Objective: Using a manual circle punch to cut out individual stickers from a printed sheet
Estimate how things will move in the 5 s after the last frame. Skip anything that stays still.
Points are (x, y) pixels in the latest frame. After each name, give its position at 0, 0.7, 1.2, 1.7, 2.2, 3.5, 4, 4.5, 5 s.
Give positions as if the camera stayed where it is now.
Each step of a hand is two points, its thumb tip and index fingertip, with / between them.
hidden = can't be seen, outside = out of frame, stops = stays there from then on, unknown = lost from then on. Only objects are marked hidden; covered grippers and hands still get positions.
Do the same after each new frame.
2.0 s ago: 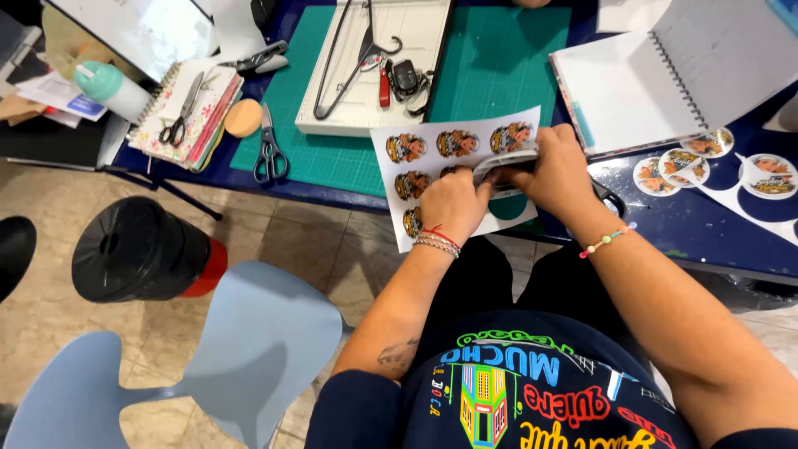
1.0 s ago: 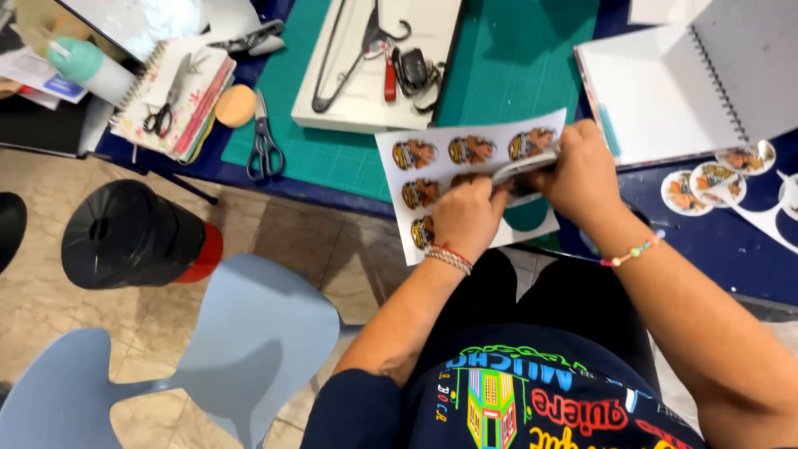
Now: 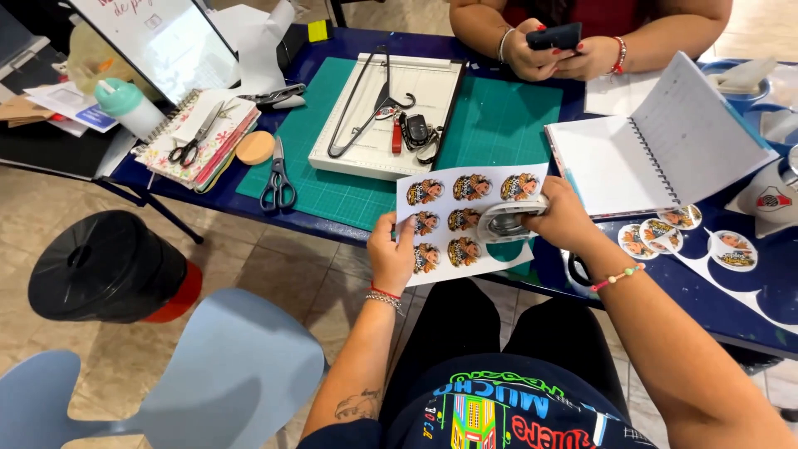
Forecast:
printed sticker sheet: (466, 221) (397, 194) (400, 232) (441, 276) (455, 287) (490, 300) (491, 302) (484, 302) (483, 302)
white and grey circle punch: (511, 221) (512, 207) (515, 214) (608, 265) (620, 293) (584, 296) (582, 296) (576, 305) (577, 301)
left hand: (411, 217)/(406, 218) (331, 212)/(329, 212) (333, 233)/(329, 231) (373, 255)/(375, 242) (393, 257)/(394, 245) (433, 263)/(434, 251) stops
right hand: (516, 222)/(527, 193) (517, 226)/(531, 188) (514, 235)/(531, 193) (655, 272)/(613, 234) (668, 299)/(615, 259) (623, 300)/(593, 274) (624, 299)/(602, 274) (612, 308)/(593, 279) (618, 304)/(590, 279)

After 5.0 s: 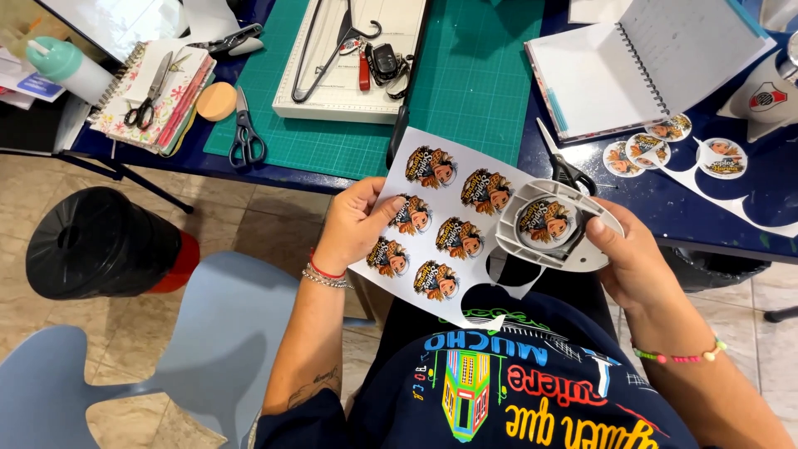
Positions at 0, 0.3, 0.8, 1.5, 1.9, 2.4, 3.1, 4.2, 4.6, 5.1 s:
white and grey circle punch: (555, 226) (549, 234) (550, 227) (545, 228) (544, 229) (543, 228) stops
right hand: (593, 224)/(568, 203) (583, 231)/(568, 204) (587, 228)/(571, 203) (580, 228)/(549, 207) (576, 232)/(550, 212) (575, 233)/(546, 215) (573, 232)/(563, 212) stops

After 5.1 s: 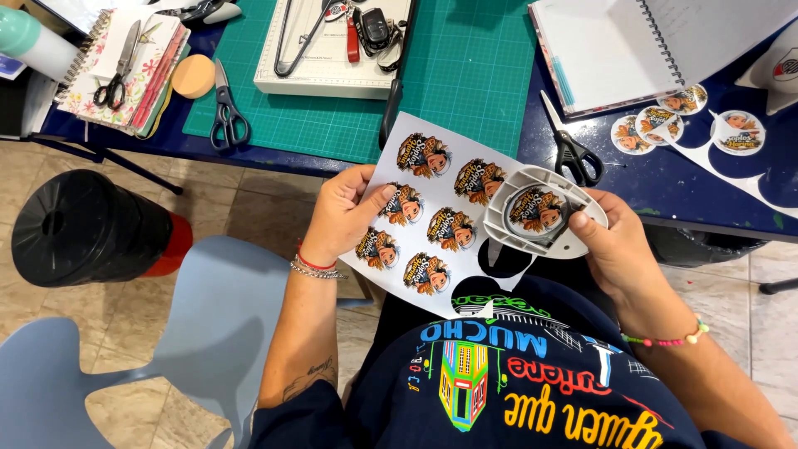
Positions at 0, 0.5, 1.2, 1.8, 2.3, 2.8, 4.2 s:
right hand: (576, 217)/(570, 195) (578, 215)/(562, 194) (575, 215)/(561, 194) (574, 215)/(554, 194) (573, 215)/(557, 195) (559, 207)/(560, 193) (556, 205)/(557, 194)

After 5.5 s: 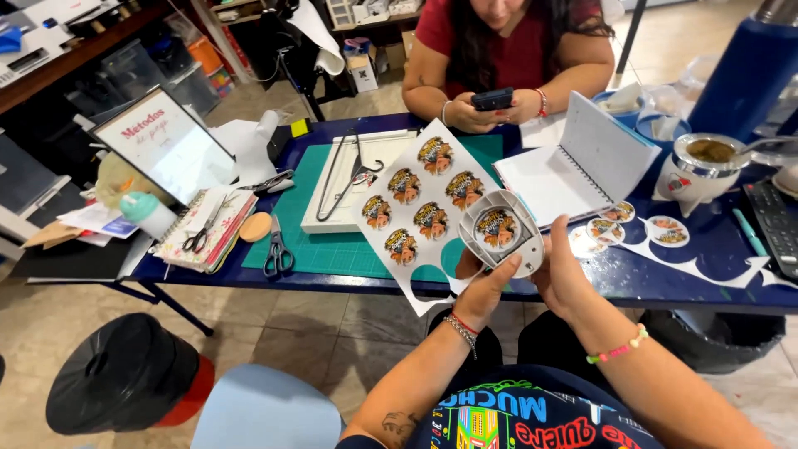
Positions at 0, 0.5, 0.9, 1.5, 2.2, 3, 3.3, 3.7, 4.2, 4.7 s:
printed sticker sheet: (433, 217) (443, 217) (439, 210) (422, 204) (466, 192) (530, 194) (533, 193) (517, 191) (475, 186) (465, 192)
white and grey circle punch: (501, 232) (513, 225) (506, 215) (482, 219) (470, 259) (507, 262) (510, 260) (504, 258) (484, 243) (489, 244)
left hand: (524, 253)/(500, 229) (536, 252)/(514, 230) (527, 244)/(511, 223) (493, 231)/(474, 219) (407, 238)/(452, 235) (455, 239)/(498, 260) (459, 240)/(495, 260) (455, 242)/(476, 250) (460, 233)/(479, 229) (467, 242)/(470, 234)
right hand: (564, 215)/(513, 238) (566, 177)/(508, 208) (553, 160)/(503, 193) (523, 179)/(494, 208) (464, 299)/(490, 267) (485, 311)/(501, 275) (493, 301)/(504, 279) (495, 298)/(500, 290) (493, 284)/(498, 265) (593, 270)/(596, 264)

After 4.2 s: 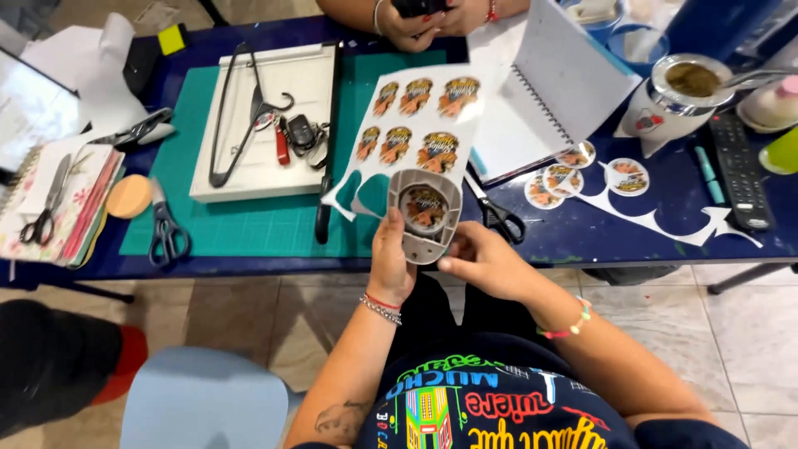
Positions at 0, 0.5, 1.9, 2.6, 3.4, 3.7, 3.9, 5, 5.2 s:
white and grey circle punch: (424, 215) (430, 213) (438, 212) (442, 214) (440, 213) (441, 214) (439, 212) (426, 214) (426, 213)
left hand: (394, 205)/(417, 197) (403, 213)/(407, 200) (409, 219)/(414, 205) (411, 222)/(415, 204) (411, 222)/(415, 204) (412, 223)/(414, 204) (412, 220)/(414, 204) (404, 215)/(406, 205) (405, 224)/(411, 219)
right hand: (436, 267)/(442, 236) (545, 228)/(548, 220) (479, 206)/(470, 202) (479, 234)/(464, 226) (477, 234)/(462, 226) (480, 236)/(465, 226) (479, 238)/(463, 225) (467, 237)/(468, 246) (466, 248)/(466, 246)

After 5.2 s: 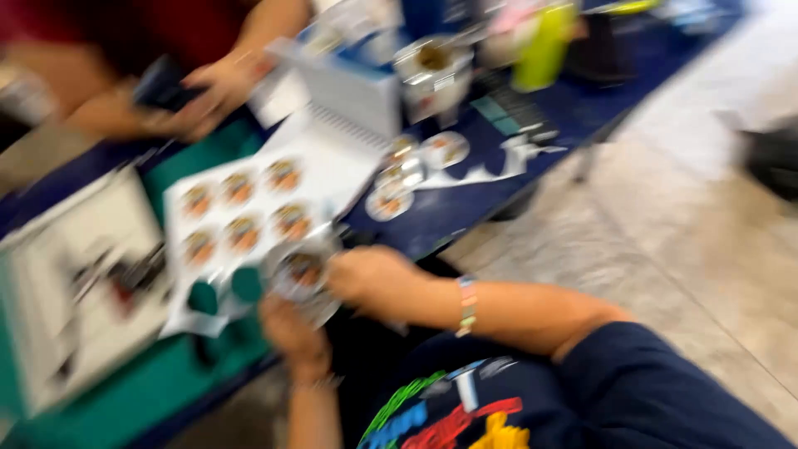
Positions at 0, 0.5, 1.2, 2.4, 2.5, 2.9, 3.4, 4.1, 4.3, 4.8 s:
printed sticker sheet: (243, 233) (236, 237) (241, 236) (242, 235) (242, 234) (239, 236) (239, 236) (246, 225) (252, 229) (254, 219)
left hand: (284, 299)/(291, 289) (274, 300)/(272, 281) (275, 305)/(275, 279) (279, 303)/(276, 280) (279, 303)/(277, 279) (277, 304)/(275, 281) (278, 303)/(274, 281) (285, 291)/(277, 274) stops
right hand: (342, 292)/(340, 291) (343, 275)/(334, 276) (340, 274)/(331, 276) (343, 279)/(335, 276) (341, 278)/(334, 279) (342, 279)/(337, 280) (334, 278)/(332, 280) (330, 294)/(325, 293) (330, 290)/(324, 289) (327, 301)/(324, 293)

